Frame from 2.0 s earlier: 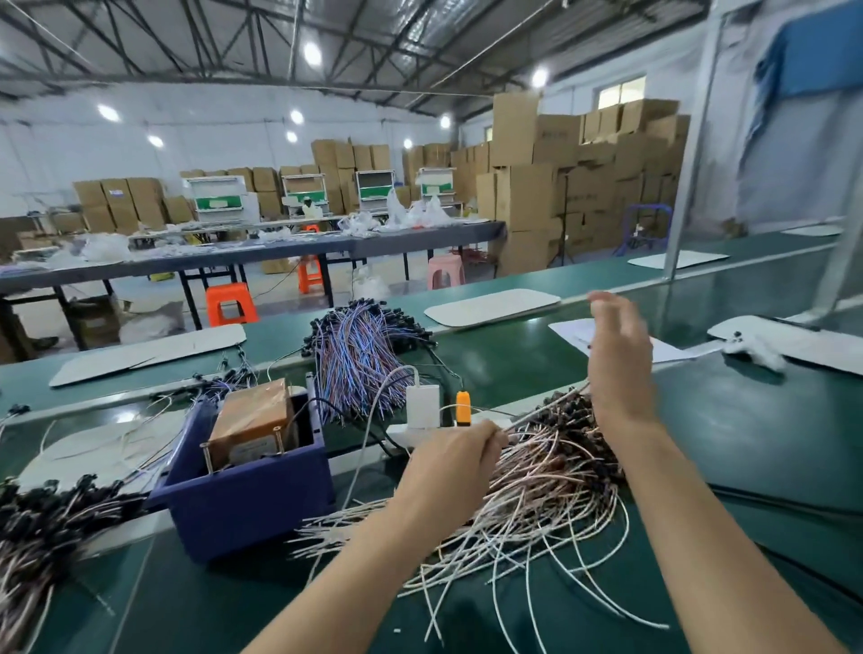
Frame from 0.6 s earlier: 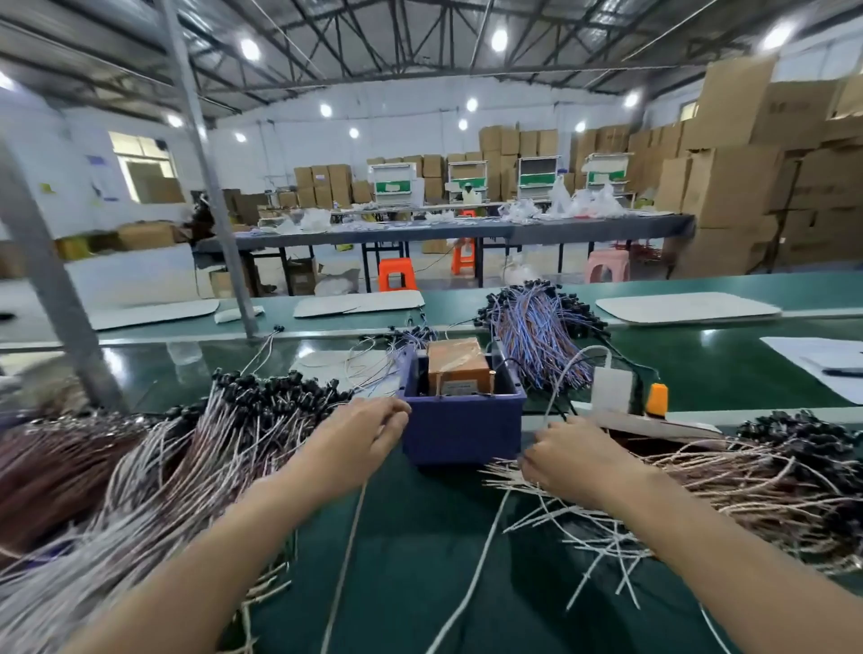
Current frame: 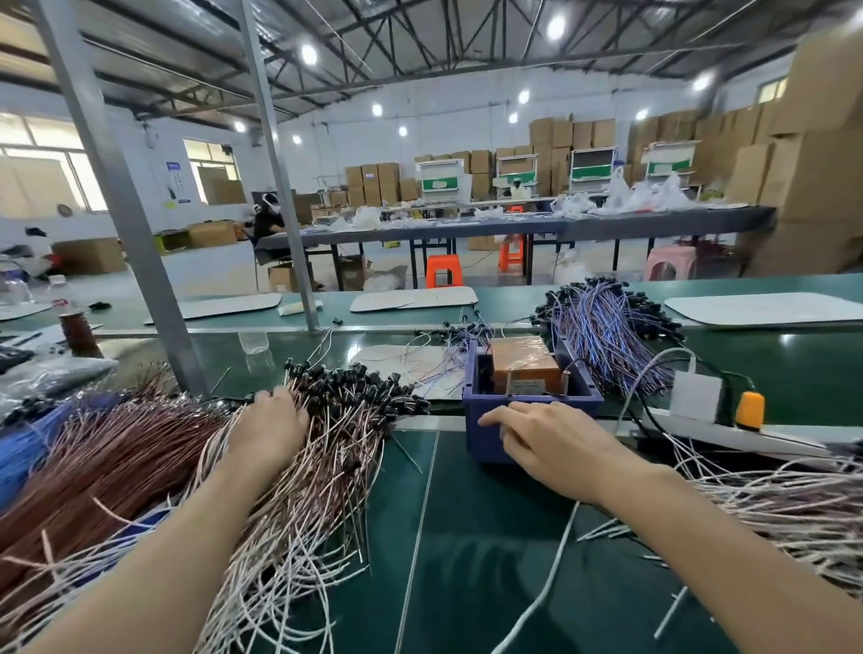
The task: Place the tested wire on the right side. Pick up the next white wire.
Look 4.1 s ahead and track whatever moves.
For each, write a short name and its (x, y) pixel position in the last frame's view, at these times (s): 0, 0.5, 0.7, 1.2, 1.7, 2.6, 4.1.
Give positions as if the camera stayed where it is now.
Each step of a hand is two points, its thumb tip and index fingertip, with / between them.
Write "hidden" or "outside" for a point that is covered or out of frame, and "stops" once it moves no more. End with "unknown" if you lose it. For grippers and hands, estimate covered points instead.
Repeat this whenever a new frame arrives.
white and brown wire with black cap: hidden (324, 344) (518, 370) (556, 426) (557, 324) (556, 348) (554, 339)
left hand: (298, 403)/(284, 395) (342, 362)/(338, 363) (519, 389)/(522, 387) (517, 377)/(517, 381) (476, 307)/(478, 289) (456, 297)/(459, 301) (469, 319)/(483, 340)
right hand: (500, 422)/(474, 408) (481, 414)/(468, 396) (515, 332)/(493, 327) (582, 373)/(565, 361) (579, 331)/(548, 339) (620, 294)/(596, 307) (596, 328)/(588, 348)

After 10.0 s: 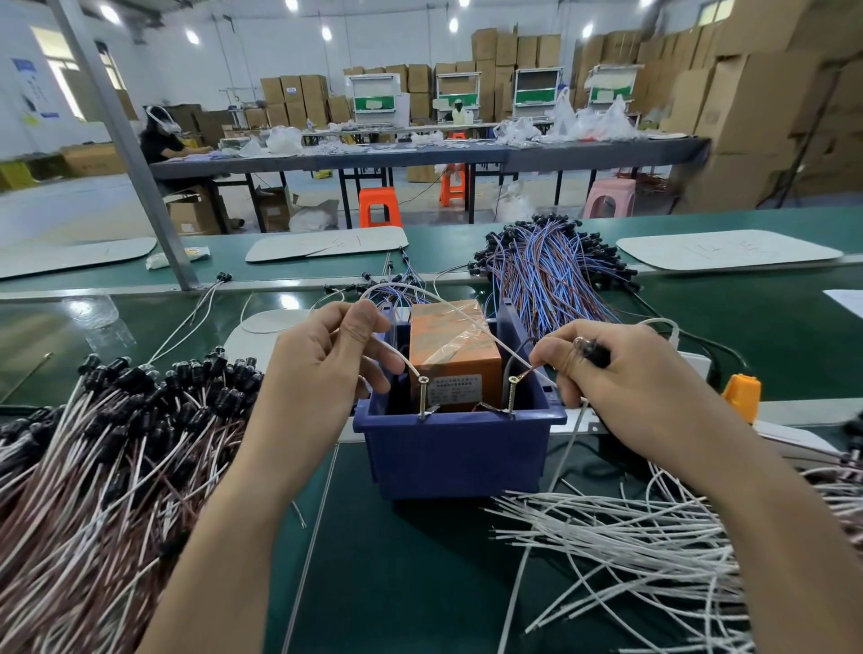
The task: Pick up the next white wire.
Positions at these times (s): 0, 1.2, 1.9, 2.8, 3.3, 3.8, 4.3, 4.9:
white and brown wire with black cap: (488, 334) (491, 343) (523, 365) (366, 44) hidden hidden hidden hidden
left hand: (365, 303)/(385, 335) (357, 306)/(375, 341) (412, 251)/(400, 195) (352, 40)/(351, 75) (293, 296)/(274, 294) (175, 367)/(166, 364) (181, 406)/(162, 432) (458, 454)/(467, 442)
right hand: (538, 340)/(535, 369) (540, 346)/(533, 370) (673, 205)/(562, 239) (678, 253)/(659, 223) (618, 272)/(595, 250) (504, 323)/(480, 296) (451, 397)/(418, 378) (671, 285)/(639, 322)

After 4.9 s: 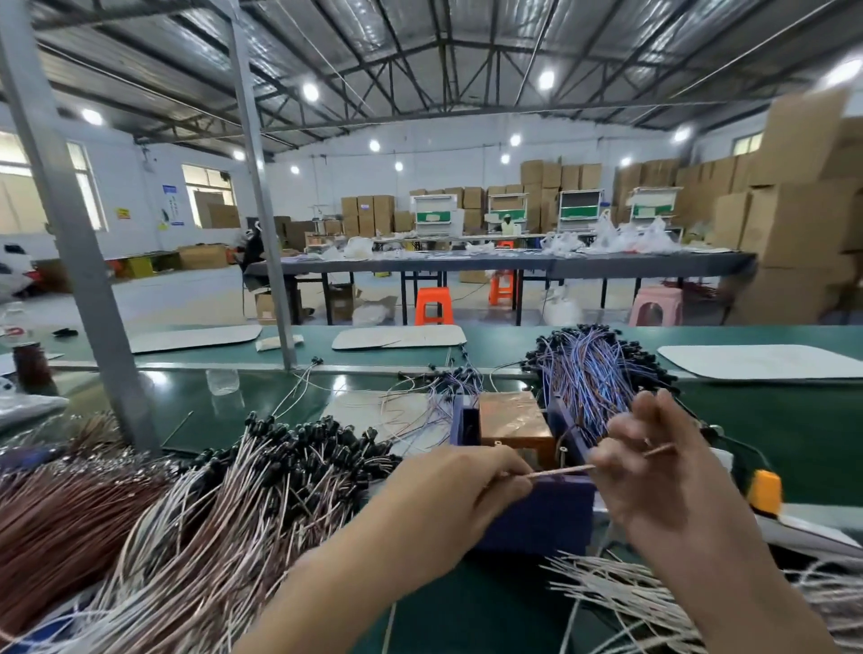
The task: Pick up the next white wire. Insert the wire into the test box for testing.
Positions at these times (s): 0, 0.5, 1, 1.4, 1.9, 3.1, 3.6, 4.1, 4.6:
white and brown wire with black cap: (556, 472) (554, 455) (507, 402) (538, 368) (560, 426) (557, 473) (552, 497) (551, 501) (551, 504)
left hand: (535, 474)/(538, 473) (534, 396)/(532, 388) (493, 395)/(492, 400) (445, 379)/(448, 377) (417, 379)/(410, 384) (464, 394)/(458, 421) (480, 421)/(462, 446) stops
right hand: (657, 385)/(635, 403) (550, 420)/(522, 401) (534, 399)/(508, 401) (609, 358)/(569, 369) (637, 356)/(609, 365) (588, 401)/(584, 418) (578, 427)/(588, 451) (576, 429)/(586, 454) (575, 435)/(581, 458)

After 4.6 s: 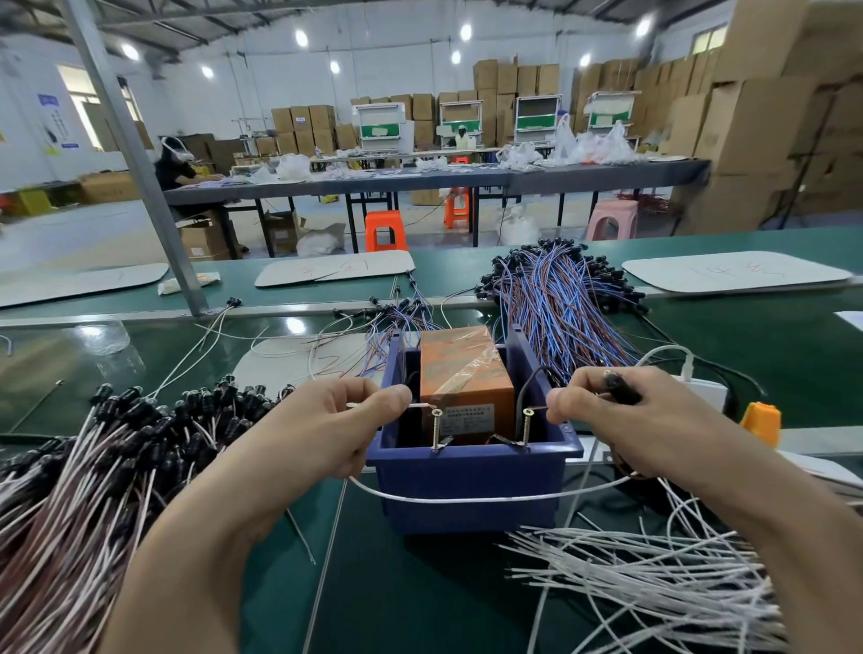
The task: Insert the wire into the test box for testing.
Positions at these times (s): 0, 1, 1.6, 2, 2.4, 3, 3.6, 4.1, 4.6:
white and brown wire with black cap: (512, 499) (513, 499) (514, 500) (514, 501) (515, 502) (513, 517) (516, 519) (518, 516) (478, 525)
left hand: (409, 387)/(381, 428) (407, 393)/(388, 426) (411, 395)/(391, 434) (412, 397)/(389, 436) (402, 392)/(387, 433) (405, 393)/(419, 415) (408, 394)/(422, 418) (467, 344)/(494, 330) (739, 386)/(722, 310)
right hand: (545, 396)/(553, 425) (544, 401)/(551, 431) (546, 399)/(553, 432) (547, 403)/(552, 434) (546, 401)/(558, 432) (542, 399)/(548, 426) (542, 399)/(547, 425) (538, 359)/(504, 402) (660, 250)/(610, 239)

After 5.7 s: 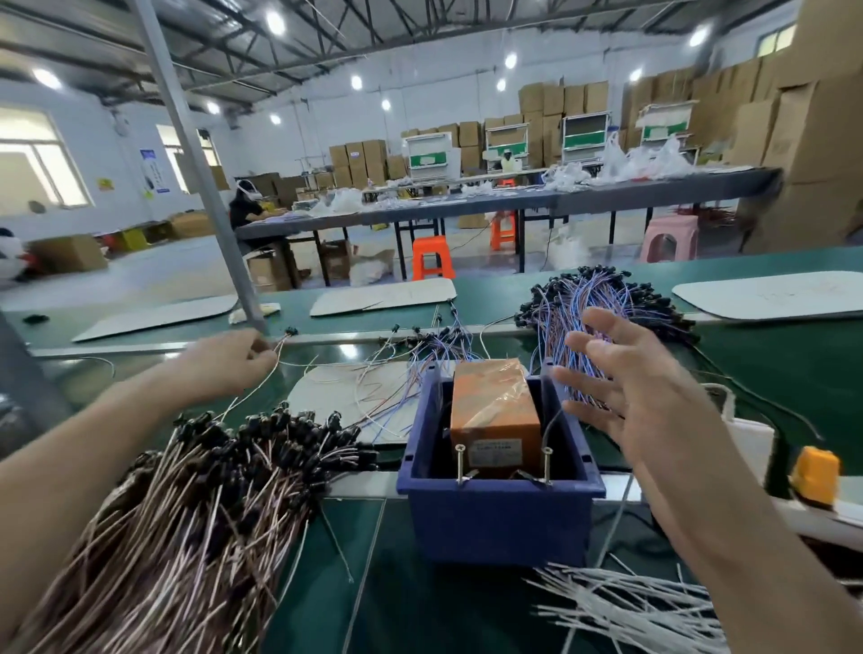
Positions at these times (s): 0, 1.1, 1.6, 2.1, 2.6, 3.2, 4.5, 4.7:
white and brown wire with black cap: hidden (191, 301) (522, 434) (516, 450) (522, 487) (530, 378) (529, 507) (527, 507)
left hand: (274, 354)/(265, 360) (206, 319)/(208, 324) (497, 447)/(500, 455) (471, 409)/(476, 413) (489, 405)/(526, 404) (389, 342)/(381, 323) (424, 435)/(440, 426) (431, 439)/(443, 438)
right hand: (600, 348)/(580, 305) (398, 416)/(403, 340) (670, 270)/(665, 343) (486, 414)/(475, 402) (502, 429)/(473, 447) (560, 375)/(527, 395) (569, 424)/(563, 436) (568, 427)/(566, 439)

